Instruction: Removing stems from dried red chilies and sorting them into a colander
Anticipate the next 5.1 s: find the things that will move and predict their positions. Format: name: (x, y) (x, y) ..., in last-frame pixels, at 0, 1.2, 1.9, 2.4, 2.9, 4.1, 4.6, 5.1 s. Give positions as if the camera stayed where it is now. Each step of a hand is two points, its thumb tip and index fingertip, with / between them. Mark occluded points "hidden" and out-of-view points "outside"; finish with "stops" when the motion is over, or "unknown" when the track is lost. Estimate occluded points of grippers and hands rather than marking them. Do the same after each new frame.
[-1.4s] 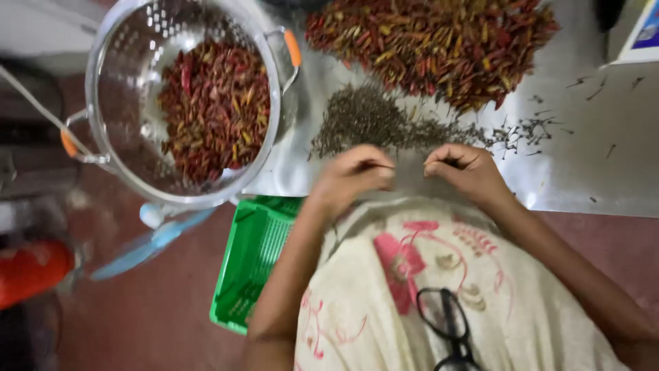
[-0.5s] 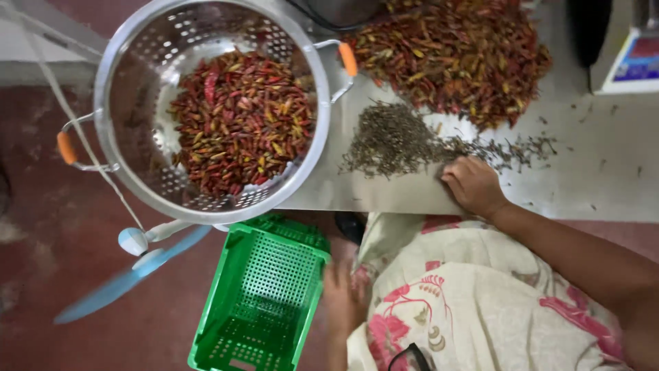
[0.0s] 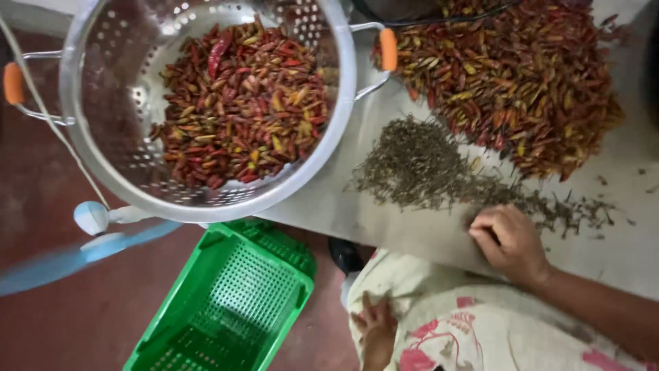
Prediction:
bunch of loose chili stems: (546, 209) (532, 220) (504, 208) stops
left hand: (391, 321)/(384, 296) (638, 228)/(631, 207) (583, 170)/(576, 172) (600, 191)/(600, 199) (614, 198)/(606, 203) (624, 220)/(601, 222) (576, 196)/(568, 191) (565, 195)/(566, 194)
right hand: (472, 228)/(475, 226) outside (568, 199)/(572, 189) (580, 179)/(593, 176) (590, 181)/(590, 178) (559, 180)/(553, 161) (620, 183)/(623, 167) (598, 208)/(598, 198)

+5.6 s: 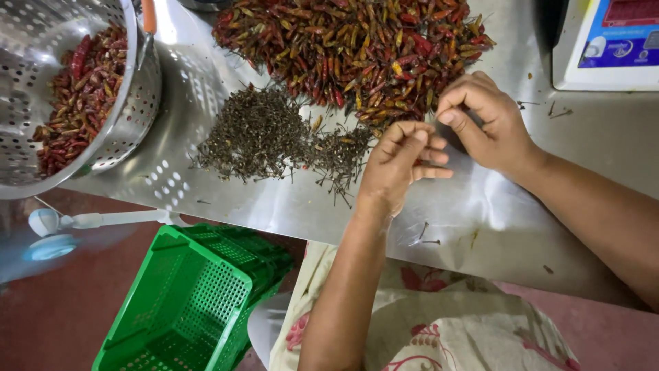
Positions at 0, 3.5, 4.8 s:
left hand: (422, 132)/(431, 129) (425, 183)/(410, 161) (427, 193)/(415, 167)

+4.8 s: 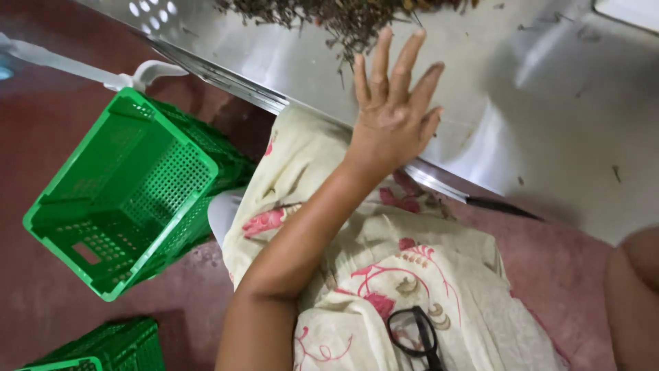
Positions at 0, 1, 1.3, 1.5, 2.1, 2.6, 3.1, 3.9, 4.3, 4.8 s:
left hand: (441, 106)/(441, 71) outside outside outside outside outside outside (488, 2)/outside (490, 2)/outside outside
right hand: (573, 32)/(564, 37) (476, 7)/(484, 0) outside outside (486, 15)/(484, 4) (479, 12)/(482, 17) (470, 22)/(475, 9) outside outside/(499, 6) outside/(525, 7)

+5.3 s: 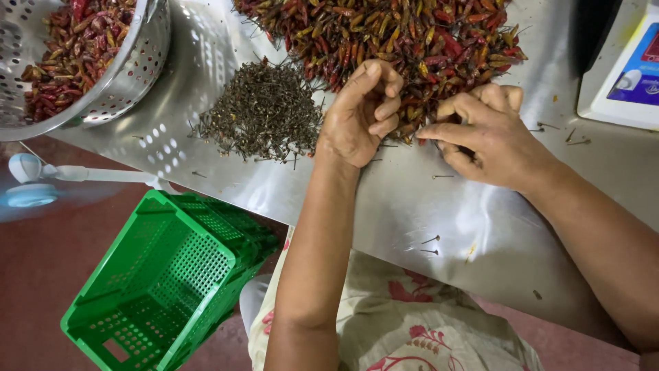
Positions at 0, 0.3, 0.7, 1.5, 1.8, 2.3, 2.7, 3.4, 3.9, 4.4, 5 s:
small dark red chili: (424, 138) (436, 136) (441, 128) (451, 110) (448, 114) hidden hidden hidden hidden hidden hidden
left hand: (379, 70)/(386, 79) (381, 72)/(388, 80) (401, 83)/(403, 89) (449, 121)/(445, 115) (447, 122)/(442, 119) (395, 76)/(396, 85) (413, 86)/(411, 95) (446, 121)/(438, 123) (447, 125)/(436, 125) (414, 99)/(409, 102) (383, 70)/(385, 80)
right hand: (445, 138)/(422, 138) (447, 135)/(437, 121) (440, 129)/(438, 130) (459, 108)/(458, 99) (456, 111)/(454, 109) (447, 138)/(451, 132) (454, 124)/(455, 130) (454, 114)/(453, 122) (458, 116)/(454, 122) (454, 127)/(455, 128) (449, 128)/(424, 126)

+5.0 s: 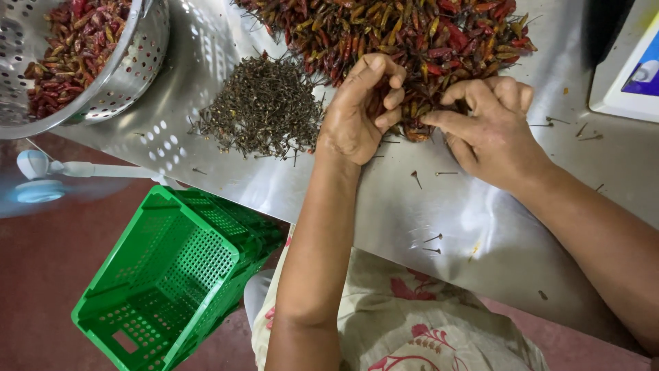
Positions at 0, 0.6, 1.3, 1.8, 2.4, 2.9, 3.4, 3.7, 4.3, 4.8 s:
small reddish-brown chili: (422, 129) (444, 115) (451, 106) (452, 101) hidden hidden hidden hidden hidden hidden
small orange chili: hidden hidden (441, 134) (441, 134) (441, 136) (439, 123) (464, 103) (460, 110) hidden hidden
left hand: (384, 64)/(386, 73) (434, 104)/(431, 106) (443, 105)/(441, 105) (449, 108)/(452, 100) (405, 87)/(408, 81) (401, 76)/(398, 79) (456, 106)/(455, 112) (459, 118)/(454, 118) (427, 106)/(427, 103) (367, 56)/(385, 66)
right hand: (452, 123)/(427, 121) (458, 109)/(450, 109) (454, 113)/(450, 99) (455, 109)/(462, 114) (448, 135)/(445, 139) (447, 130)/(446, 123) (469, 100)/(472, 97) (464, 104)/(461, 104) (473, 94)/(466, 103) (438, 128)/(419, 120)

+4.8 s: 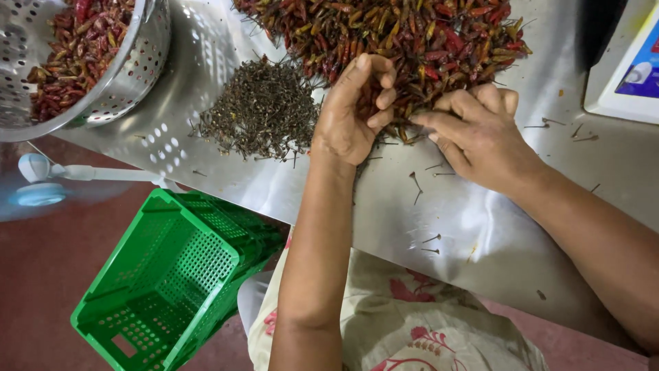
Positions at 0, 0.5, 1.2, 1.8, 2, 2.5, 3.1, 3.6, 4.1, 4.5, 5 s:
short bright red chili: hidden hidden (474, 101) (452, 106) (445, 116) (459, 102) (450, 103) (444, 99) (442, 95) (441, 98) (449, 109)
left hand: (365, 60)/(383, 70) (375, 63)/(391, 69) (429, 97)/(432, 99) (448, 115)/(439, 110) (444, 120)/(432, 114) (441, 110)/(443, 101) (447, 107)/(436, 109) (446, 107)/(448, 101) (443, 99)/(441, 98) (447, 105)/(447, 100) (442, 107)/(445, 106)
right hand: (436, 131)/(417, 123) (447, 133)/(418, 125) (484, 97)/(478, 90) (459, 109)/(443, 86) (449, 116)/(432, 103) (467, 95)/(465, 86) (460, 100)/(454, 88) (453, 103)/(450, 98) (452, 104)/(453, 102) (454, 103)/(455, 111) (455, 107)/(451, 108)

